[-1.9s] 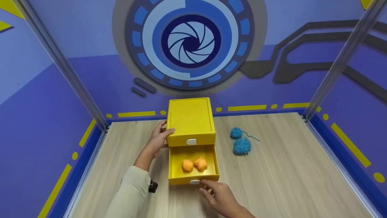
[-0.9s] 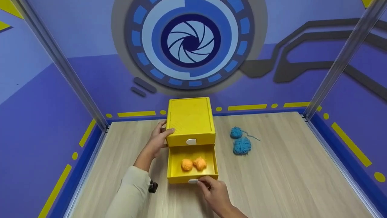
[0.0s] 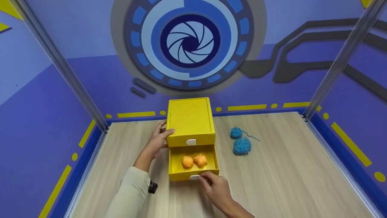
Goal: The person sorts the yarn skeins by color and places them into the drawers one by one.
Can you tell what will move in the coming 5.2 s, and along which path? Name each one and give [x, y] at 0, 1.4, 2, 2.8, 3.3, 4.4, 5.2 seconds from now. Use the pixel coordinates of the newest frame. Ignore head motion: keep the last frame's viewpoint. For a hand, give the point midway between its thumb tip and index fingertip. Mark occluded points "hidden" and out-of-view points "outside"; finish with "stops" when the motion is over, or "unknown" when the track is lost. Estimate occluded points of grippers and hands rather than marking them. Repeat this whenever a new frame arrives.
yellow middle drawer with white handle: [193, 167] [192, 158] [192, 156] [191, 151] stops
right hand: [201, 179] [200, 166] [200, 160] [199, 155] [199, 156] [213, 160] [208, 164]

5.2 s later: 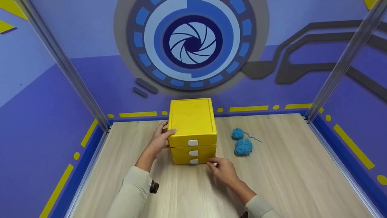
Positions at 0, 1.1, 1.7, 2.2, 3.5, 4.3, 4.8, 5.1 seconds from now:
yellow bottom drawer with white handle: [193, 160] [193, 160] [193, 160] [193, 161] [193, 161] [193, 164] [194, 167] [194, 169]
right hand: [209, 164] [200, 163] [201, 163] [200, 163] [200, 164] [200, 170] [199, 177] [200, 181]

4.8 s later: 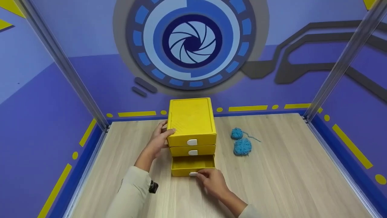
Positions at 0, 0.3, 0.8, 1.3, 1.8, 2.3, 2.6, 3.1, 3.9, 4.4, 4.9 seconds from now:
right hand: [199, 176] [199, 181] [199, 186] [199, 190] [201, 188] [213, 174] [218, 170] [224, 166] [234, 153] [236, 146] [242, 145]

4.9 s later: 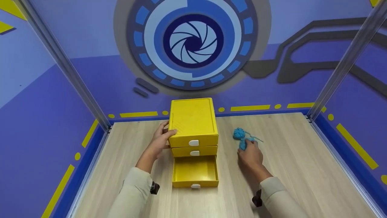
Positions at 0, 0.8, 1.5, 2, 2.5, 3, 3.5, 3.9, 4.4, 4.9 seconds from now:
large blue yarn ball: [245, 144] [244, 150] [243, 151] [244, 151] [243, 150] [238, 154] [236, 156] [232, 159] [223, 161] [210, 162]
right hand: [244, 146] [246, 153] [247, 154] [248, 152] [246, 152] [241, 156] [238, 160] [234, 161] [224, 165] [212, 166]

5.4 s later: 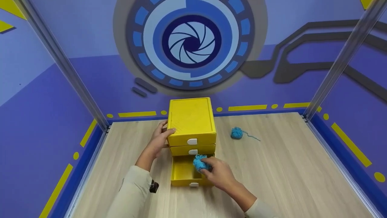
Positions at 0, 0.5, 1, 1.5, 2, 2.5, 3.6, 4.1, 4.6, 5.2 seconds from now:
large blue yarn ball: [201, 163] [196, 165] [195, 169] stops
right hand: [202, 166] [199, 169] [198, 171] [198, 172] [198, 171] [204, 166] [236, 157] [238, 156] [240, 151] [240, 143]

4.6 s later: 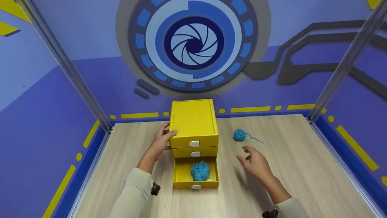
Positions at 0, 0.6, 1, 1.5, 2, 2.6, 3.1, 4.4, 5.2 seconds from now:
small blue yarn ball with loose strand: [239, 135] [239, 135] [239, 135] [240, 135] [239, 135] [238, 138] [239, 141] [233, 146] [222, 152]
right hand: [243, 153] [242, 145] [244, 140] [244, 135] [243, 136] [242, 140] [241, 142] [238, 152] [227, 157]

